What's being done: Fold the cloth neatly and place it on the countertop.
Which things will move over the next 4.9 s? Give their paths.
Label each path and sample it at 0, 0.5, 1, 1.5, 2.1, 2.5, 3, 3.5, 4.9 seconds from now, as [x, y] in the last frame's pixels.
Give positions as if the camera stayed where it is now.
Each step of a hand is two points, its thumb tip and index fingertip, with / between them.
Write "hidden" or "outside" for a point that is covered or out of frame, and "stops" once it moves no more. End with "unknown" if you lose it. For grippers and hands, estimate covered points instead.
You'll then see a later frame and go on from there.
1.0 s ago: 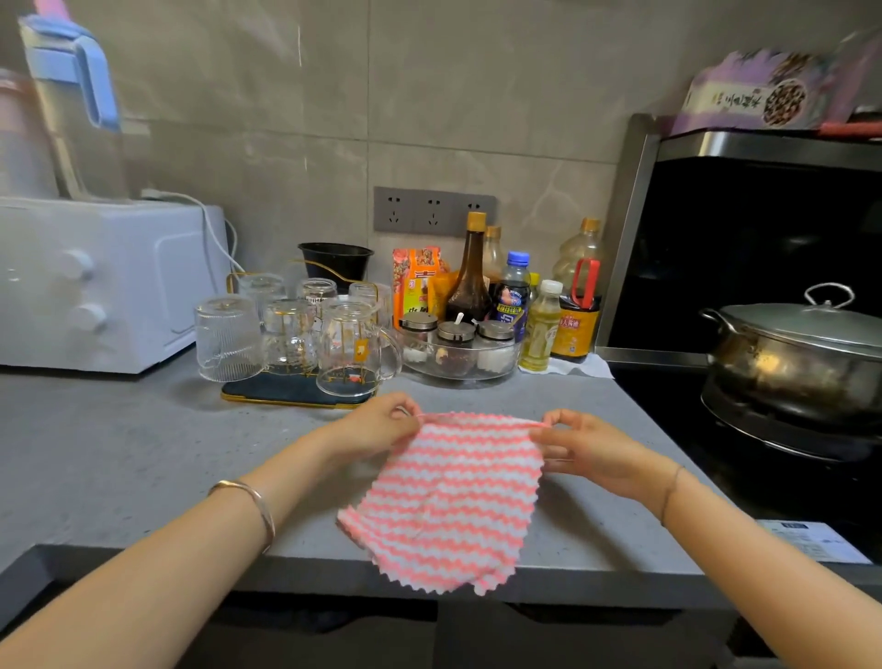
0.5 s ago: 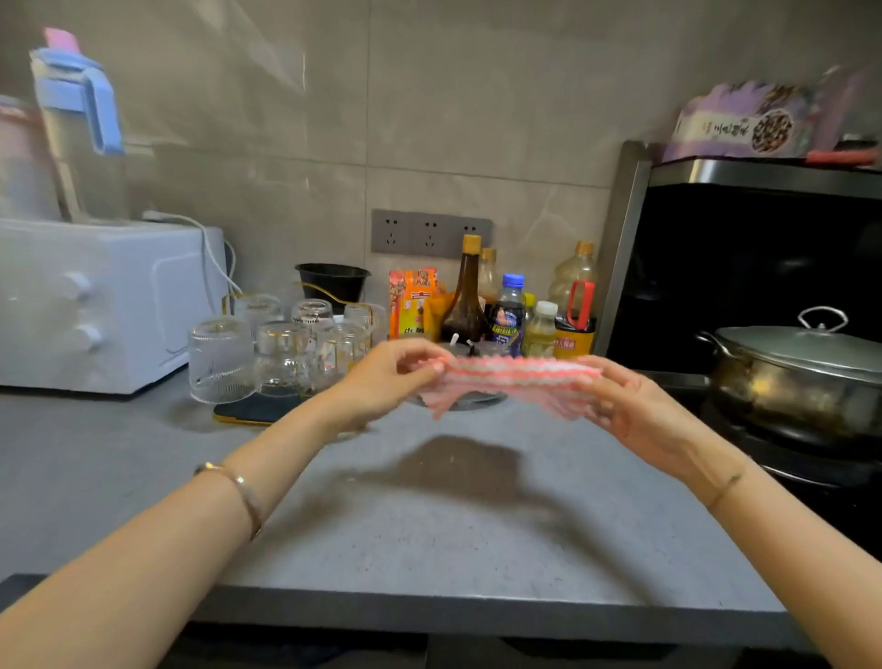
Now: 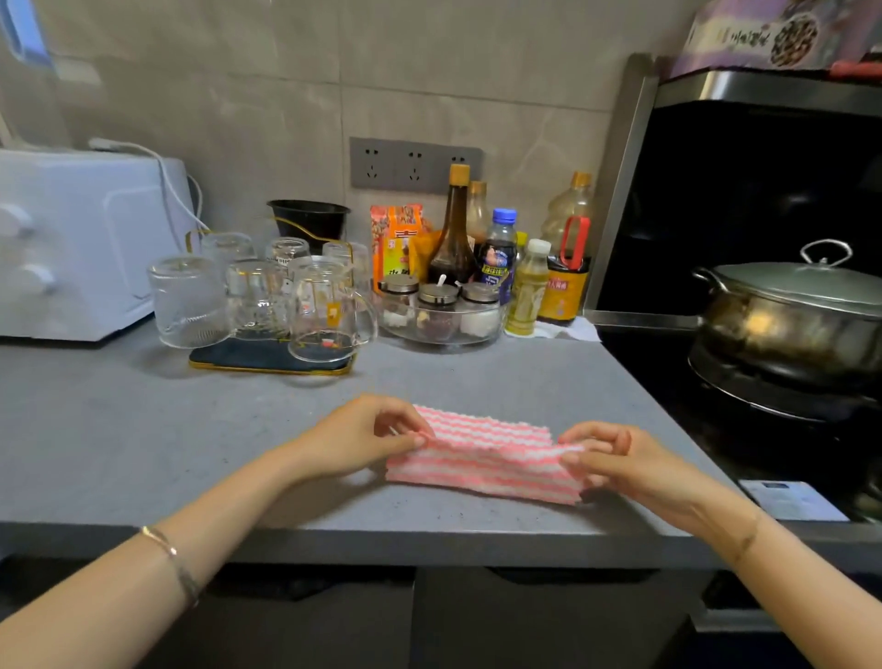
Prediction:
pink and white striped cloth: [482, 457] [483, 443] [466, 432] [494, 384] [497, 343] [483, 445] [479, 427] [481, 427] [479, 450]
left hand: [423, 442]/[431, 437] [432, 407]/[439, 392] [561, 461]/[549, 446] [492, 319]/[501, 331] [454, 328]/[464, 319] [439, 430]/[451, 435] [446, 393]/[444, 397] [460, 446]/[463, 426] [466, 435]/[466, 426]
right hand: [555, 466]/[554, 451] [541, 424]/[541, 401] [559, 455]/[545, 453] [546, 377]/[531, 372] [537, 341]/[524, 331] [521, 449]/[510, 448] [508, 407]/[511, 402] [498, 460]/[496, 446] [463, 438]/[473, 452]

